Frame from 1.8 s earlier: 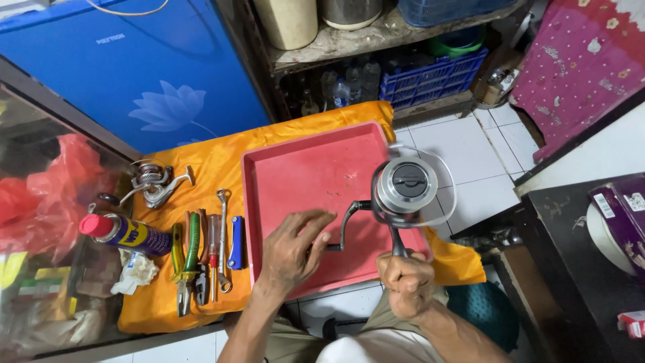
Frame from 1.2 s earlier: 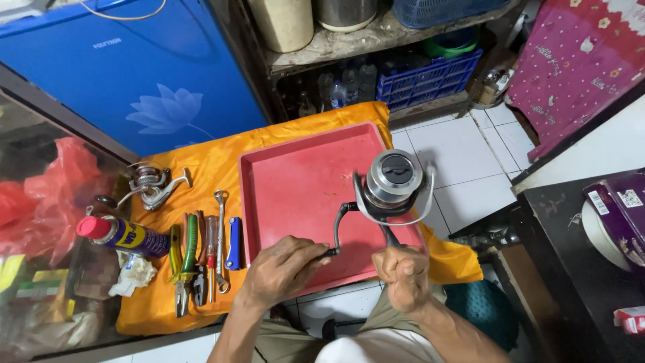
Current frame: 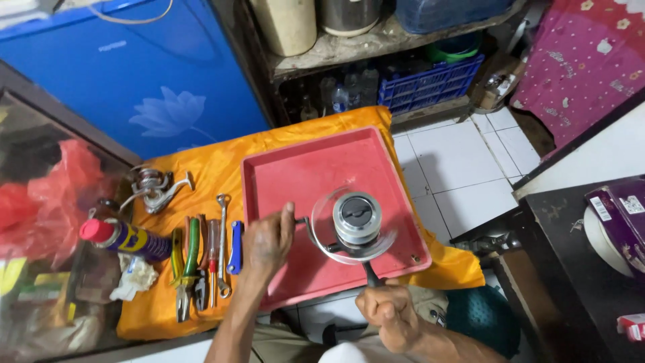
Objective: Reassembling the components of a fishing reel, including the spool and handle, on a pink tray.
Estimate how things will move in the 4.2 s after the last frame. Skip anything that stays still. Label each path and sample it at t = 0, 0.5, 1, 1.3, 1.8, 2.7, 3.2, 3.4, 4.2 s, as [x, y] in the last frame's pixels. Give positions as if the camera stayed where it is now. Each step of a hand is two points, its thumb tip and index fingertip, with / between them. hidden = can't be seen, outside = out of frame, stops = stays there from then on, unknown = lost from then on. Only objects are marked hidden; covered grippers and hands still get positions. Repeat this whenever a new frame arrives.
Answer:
black and silver spinning reel with gold-trimmed spool: [356, 228] [352, 236] [356, 244] [363, 233] [368, 238] [352, 212] [350, 209] [350, 208] [371, 229]
left hand: [290, 209]/[288, 240] [277, 215]/[279, 245] [307, 222]/[304, 243] [293, 226]/[299, 248] [323, 233]/[318, 251] [319, 205]/[312, 208] [314, 207]/[310, 213] [311, 207]/[306, 211] [336, 272]/[328, 264]
right hand: [387, 305]/[383, 319] [364, 317]/[368, 306] [366, 328]/[370, 311] [362, 319]/[367, 302] [374, 316]/[377, 302] [358, 197]/[351, 211] [359, 212]/[350, 219] [363, 237]/[352, 244] [405, 275]/[396, 290]

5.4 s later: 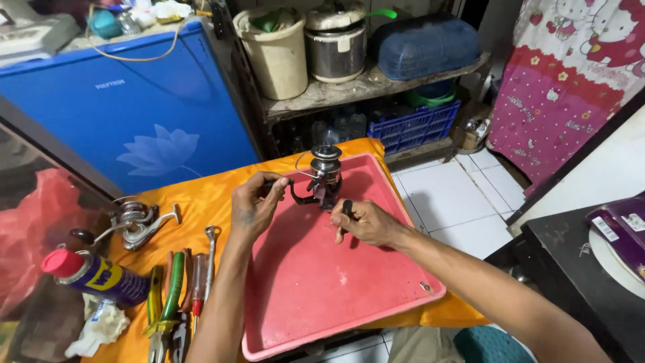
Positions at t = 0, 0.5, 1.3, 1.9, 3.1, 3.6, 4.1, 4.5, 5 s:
black and silver spinning reel with gold-trimmed spool: [324, 178] [328, 178] [328, 187] [329, 183] [341, 182] [360, 166] [358, 178] [312, 176] [337, 171]
left hand: [285, 178]/[285, 182] [288, 183]/[287, 189] [292, 202]/[292, 206] [299, 204]/[296, 208] [296, 193]/[297, 192] [318, 214]/[319, 215] [310, 211]/[309, 220] [265, 183]/[253, 176] [286, 193]/[276, 200]
right hand: [329, 217]/[331, 227] [328, 229]/[332, 230] [322, 236]/[322, 228] [337, 212]/[328, 212] [368, 198]/[371, 228] [368, 203]/[370, 231] [357, 247]/[359, 251] [319, 234]/[330, 245] [341, 222]/[344, 241]

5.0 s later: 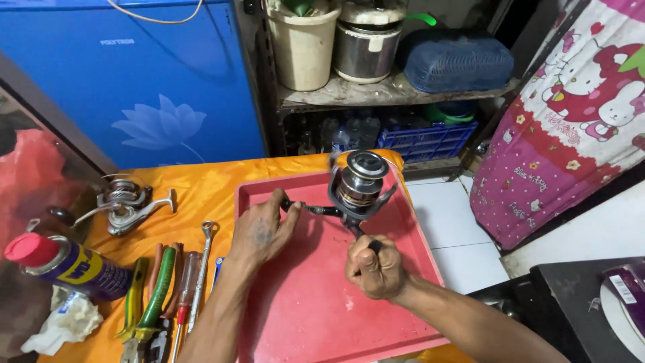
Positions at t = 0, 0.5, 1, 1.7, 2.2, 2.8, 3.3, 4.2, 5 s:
black and silver spinning reel with gold-trimmed spool: [359, 191] [333, 200] [350, 204] [336, 210] [379, 193] [361, 208] [366, 187] [355, 187] [344, 192]
left hand: [297, 204]/[284, 210] [281, 207]/[279, 214] [296, 203]/[283, 225] [282, 190]/[277, 187] [305, 223]/[305, 238] [289, 192]/[286, 187] [292, 210]/[292, 218] [313, 216]/[318, 203] [311, 210]/[319, 203]
right hand: [360, 254]/[356, 272] [343, 254]/[342, 272] [348, 292]/[344, 289] [338, 296]/[336, 292] [355, 278]/[349, 271] [351, 305]/[343, 292] [353, 266]/[350, 272] [385, 238]/[368, 256] [404, 194]/[384, 221]

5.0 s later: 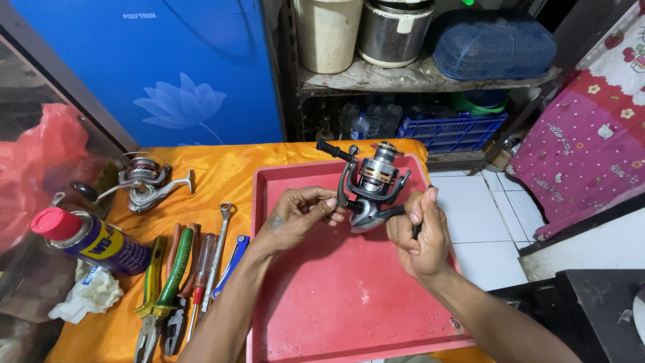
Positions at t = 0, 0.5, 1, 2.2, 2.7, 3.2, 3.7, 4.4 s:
black and silver spinning reel with gold-trimmed spool: [374, 187] [362, 193] [357, 195] [368, 216] [371, 215] [369, 215] [363, 219] [322, 218]
left hand: [338, 204]/[346, 196] [336, 209]/[342, 201] [331, 201]/[333, 212] [341, 223]/[339, 214] [334, 222]/[341, 207] [339, 220]/[340, 209] [334, 225]/[336, 214] [328, 242]/[350, 201]
right hand: [440, 194]/[416, 221] [431, 178]/[420, 205] [427, 187]/[413, 216] [344, 301]/[352, 294] [347, 289]/[351, 292] [345, 289]/[351, 292] [343, 301]/[353, 293] [366, 306]/[362, 291]

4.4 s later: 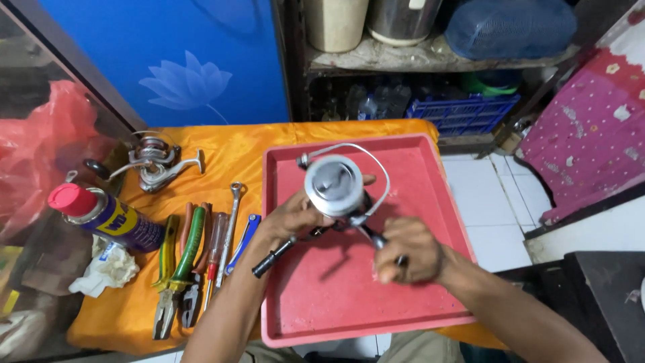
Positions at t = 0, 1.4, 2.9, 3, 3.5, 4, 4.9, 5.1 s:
black and silver spinning reel with gold-trimmed spool: [338, 196] [324, 158] [332, 162] stops
left hand: [344, 219]/[366, 178] [306, 149]/[352, 159] [330, 156]/[359, 168] [332, 155]/[360, 166] [330, 158]/[357, 170] [326, 156]/[356, 171] [340, 162]/[362, 169] [343, 166]/[363, 170]
right hand: [382, 282]/[376, 268] [362, 199]/[359, 176] [370, 191]/[364, 177] [367, 196]/[363, 178] [368, 196]/[363, 178] [369, 193]/[363, 176] [368, 195]/[365, 178] [372, 189]/[365, 176]

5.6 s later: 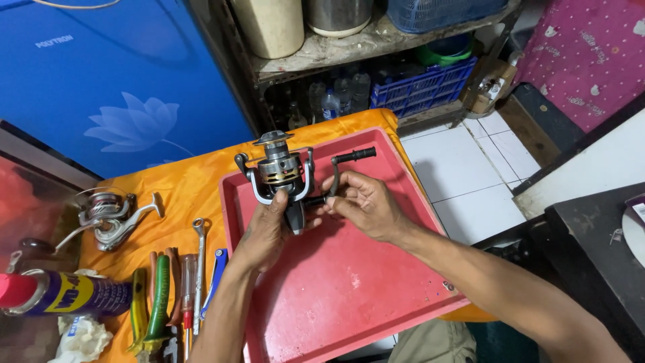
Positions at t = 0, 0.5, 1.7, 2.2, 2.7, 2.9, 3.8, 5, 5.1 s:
black and silver spinning reel with gold-trimmed spool: [284, 180] [287, 182] [287, 184] [276, 179] [284, 183] [280, 182] [282, 182] [292, 192] [292, 194]
left hand: [284, 183]/[313, 181] [279, 188]/[309, 188] [281, 191]/[308, 191] [261, 179]/[299, 184] [268, 186]/[306, 188] [264, 184]/[303, 186] [266, 185]/[305, 187] [310, 214]/[310, 195] [317, 224]/[313, 194]
right hand: [327, 202]/[320, 187] [331, 197]/[324, 183] [341, 186]/[329, 178] [338, 186]/[327, 174] [335, 186]/[325, 181] [341, 179]/[333, 173] [334, 197]/[323, 186] [339, 191]/[330, 191] [337, 193]/[328, 188]

